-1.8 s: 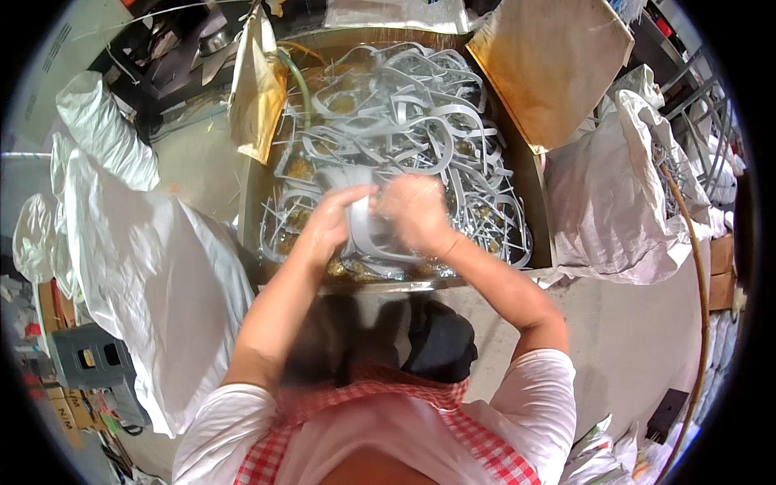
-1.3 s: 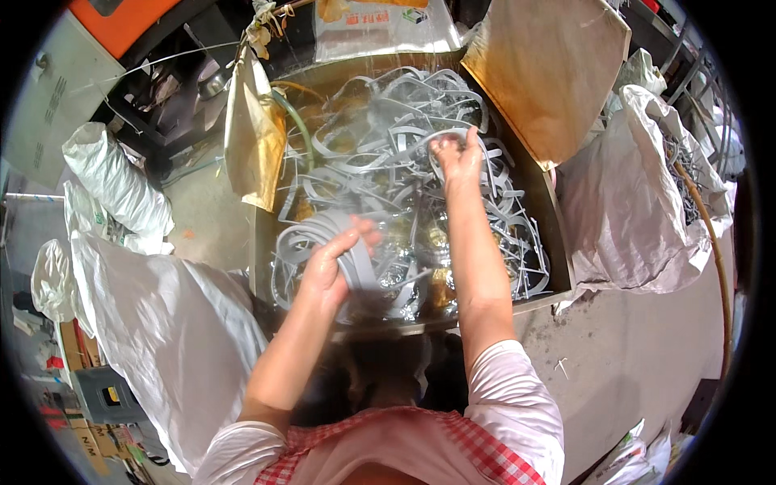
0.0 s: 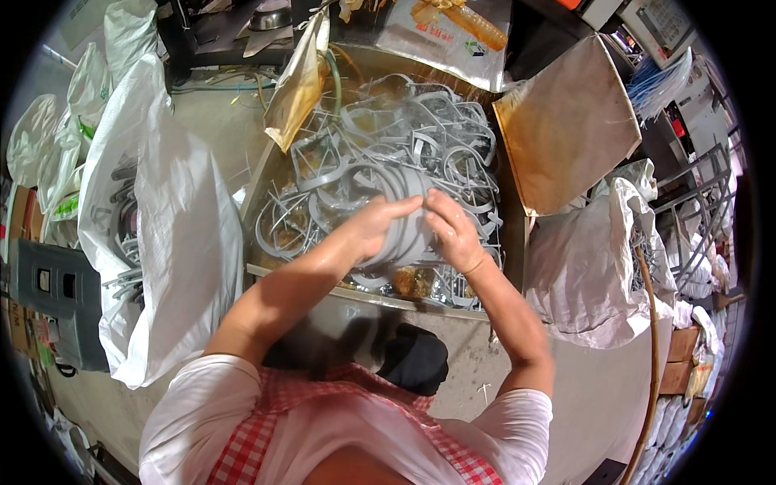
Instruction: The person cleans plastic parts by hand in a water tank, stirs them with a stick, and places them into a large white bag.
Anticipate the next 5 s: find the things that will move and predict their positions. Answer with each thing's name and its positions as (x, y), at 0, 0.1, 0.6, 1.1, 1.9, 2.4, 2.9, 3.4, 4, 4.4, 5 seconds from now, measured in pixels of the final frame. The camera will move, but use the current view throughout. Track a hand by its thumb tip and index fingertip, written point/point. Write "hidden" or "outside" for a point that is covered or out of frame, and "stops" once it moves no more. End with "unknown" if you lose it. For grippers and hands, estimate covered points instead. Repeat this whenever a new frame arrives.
large white woven bag: (158, 230) (158, 230) (158, 230) (158, 230) (158, 230) (158, 230) (158, 230) (168, 264) (151, 255) (151, 244) (151, 244)
bunch of grey plastic handles: (386, 212) (383, 208) (403, 225) (414, 195) (398, 109) (430, 109) hidden (72, 168) (126, 286) (135, 288) (135, 288)
left hand: (416, 201)/(426, 202) (408, 202)/(418, 203) (413, 268)/(447, 242) (395, 163)/(394, 142) (370, 157)/(367, 146) (376, 180)/(333, 111) (44, 279)/(55, 264) (104, 335)/(109, 330) (80, 342)/(79, 332) (222, 406)/(230, 397) (389, 267)/(392, 264)
right hand: (430, 231)/(425, 217) (426, 235)/(421, 222) (417, 204)/(407, 165) (440, 179)/(440, 164) (443, 194)/(417, 184) (439, 147)/(442, 134) outside (123, 139)/(131, 133) (160, 262)/(153, 228) (391, 127)/(399, 116) (432, 259)/(431, 263)

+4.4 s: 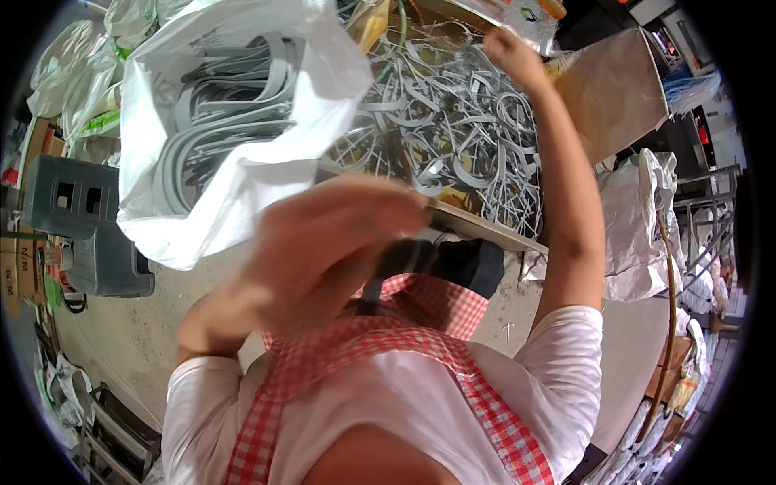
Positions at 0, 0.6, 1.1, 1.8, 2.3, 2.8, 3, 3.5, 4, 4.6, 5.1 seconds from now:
bunch of grey plastic handles: hidden hidden hidden hidden (462, 121) (454, 85) (468, 109) (444, 90) (484, 89) (464, 85) (460, 88)
left hand: (367, 224)/(389, 204) (446, 180)/(447, 179) (447, 181)/(443, 182) (456, 165)/(467, 149) (461, 154)/(462, 143) (476, 85)/(472, 81) (487, 128)/(480, 124) (447, 94)/(449, 86) (482, 128)/(485, 116) (450, 95)/(448, 84) (466, 113)/(464, 106)
right hand: (480, 45)/(485, 40) (477, 184)/(476, 189) (466, 177)/(467, 189) (468, 160)/(478, 161) (477, 127)/(471, 127) (502, 159)/(495, 155) (486, 123)/(483, 116) (473, 166)/(460, 184) (464, 142)/(440, 149) (500, 145)/(510, 143) (514, 159)/(513, 152)

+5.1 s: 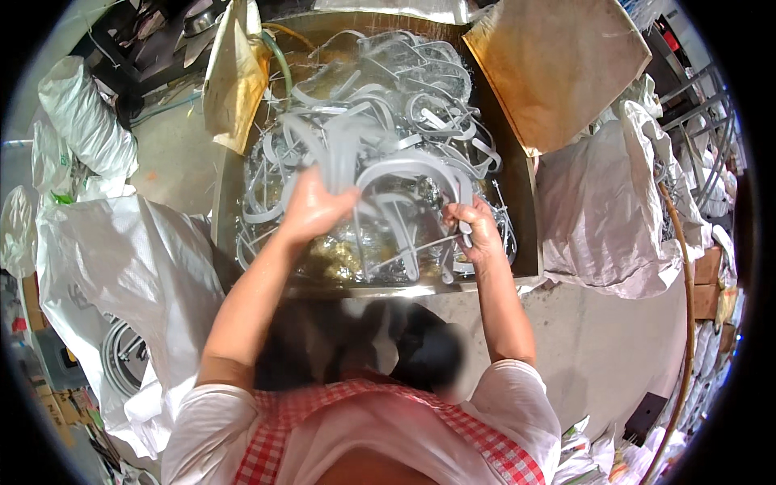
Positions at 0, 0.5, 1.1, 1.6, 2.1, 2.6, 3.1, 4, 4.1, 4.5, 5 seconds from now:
bunch of grey plastic handles: (337, 158) (323, 168) (317, 132) (294, 151) (364, 197) (301, 181) (361, 178) (362, 214) (377, 232) (383, 227) (382, 226)
left hand: (355, 191)/(352, 177) (354, 148)/(350, 151) (351, 172)/(352, 161) (301, 161)/(302, 153) (391, 176)/(397, 188) (287, 125)/(307, 127) (354, 161)/(380, 150) (382, 253)/(400, 230) (391, 272)/(415, 244) (386, 255)/(425, 232) (371, 194)/(404, 215)
right hand: (452, 210)/(451, 196) (428, 218)/(445, 196) (454, 225)/(459, 187) (469, 214)/(464, 200) (402, 230)/(418, 202) (472, 205)/(484, 196) (423, 232)/(429, 220) (406, 206)/(403, 158) (393, 213)/(388, 152) (388, 192)/(377, 164) (384, 196)/(376, 163)

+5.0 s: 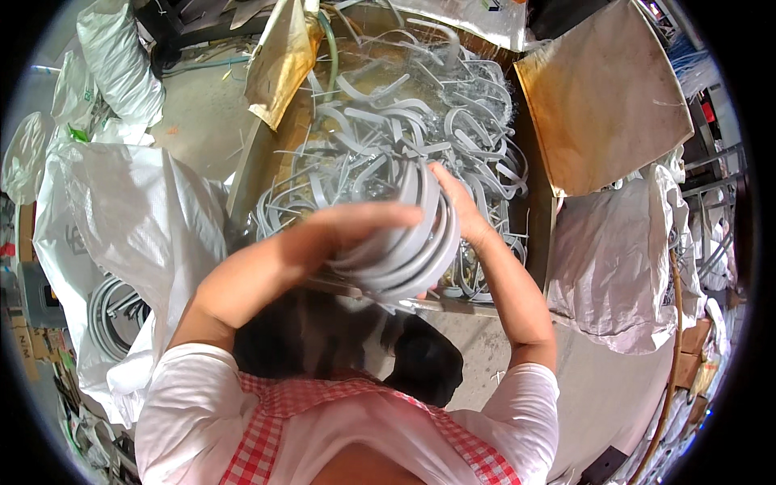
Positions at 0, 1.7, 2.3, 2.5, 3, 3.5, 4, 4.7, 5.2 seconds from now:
large white woven bag: (129, 264) (129, 264) (129, 264) (129, 264) (129, 264) (145, 282) (146, 288) (150, 247) (111, 245)
bunch of grey plastic handles: (410, 236) (394, 125) (411, 65) (472, 109) hidden (66, 206) (149, 257) (131, 274) hidden
left hand: (417, 206)/(438, 231) (358, 136)/(335, 89) (355, 68)/outside (393, 131)/(388, 44) unknown
right hand: (413, 205)/(411, 170) (414, 185)/(408, 177) (415, 177)/(422, 172) (458, 179)/(484, 148) (99, 114)/(150, 24) (143, 197)/(162, 172) (118, 165)/(132, 144) (163, 225)/(158, 219) (116, 150)/(113, 151)

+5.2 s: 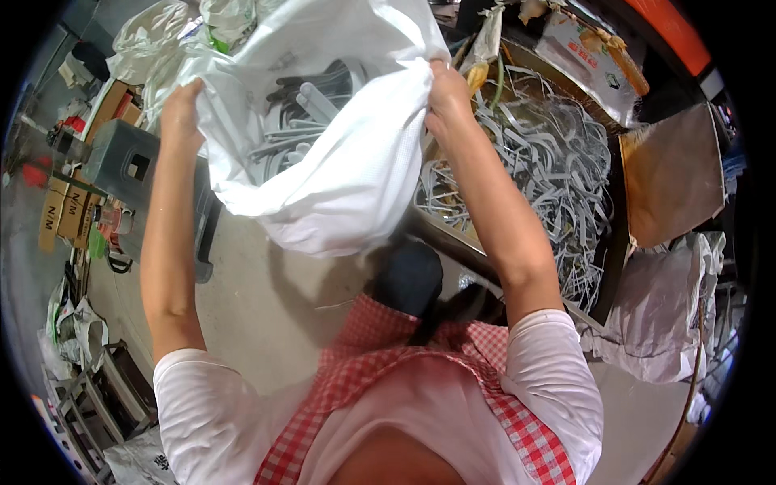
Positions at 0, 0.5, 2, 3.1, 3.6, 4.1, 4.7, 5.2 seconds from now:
large white woven bag: (318, 127) (341, 128) stops
bunch of grey plastic handles: hidden hidden (550, 212) (536, 183) (550, 182) (553, 158) (512, 177) (492, 151)
left hand: (201, 78)/(204, 77) (218, 88)/(191, 47) (555, 215)/(553, 211) (537, 157)/(535, 168) (558, 204)/(551, 200) (568, 156)/(563, 148) (514, 159)/(511, 156) (488, 124)/(488, 125)
right hand: (433, 58)/(413, 55) (557, 144)/(550, 150) (579, 235)/(574, 229) (614, 226)/(610, 221) (606, 206)/(594, 206) (587, 239)/(581, 231) (526, 225)/(549, 210) (518, 205)/(553, 193)

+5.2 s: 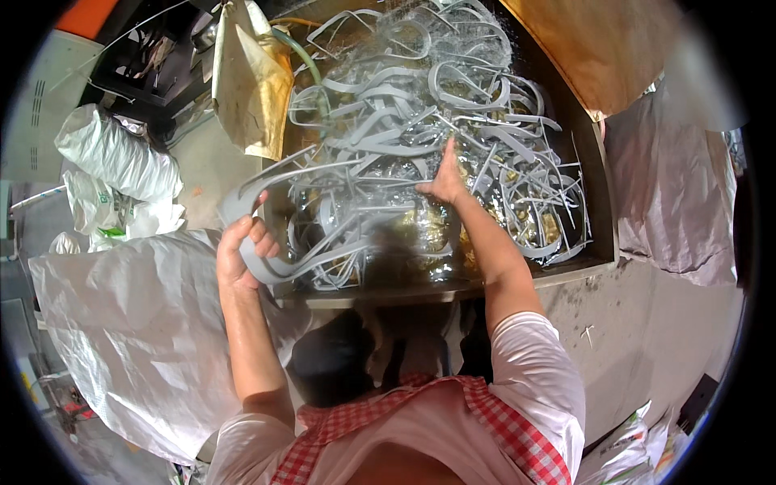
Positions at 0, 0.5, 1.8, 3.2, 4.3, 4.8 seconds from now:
bunch of grey plastic handles: (285, 224) (247, 225) (361, 234) (372, 106) (343, 114) hidden
left hand: (243, 215)/(263, 193) (178, 236)/(196, 182) (380, 223)/(396, 192) (354, 169)/(328, 138) (316, 297)/(178, 223) unknown
right hand: (418, 186)/(453, 137) (448, 168)/(454, 154) (380, 229)/(396, 164) (430, 127)/(425, 111) (395, 155)/(390, 121) unknown

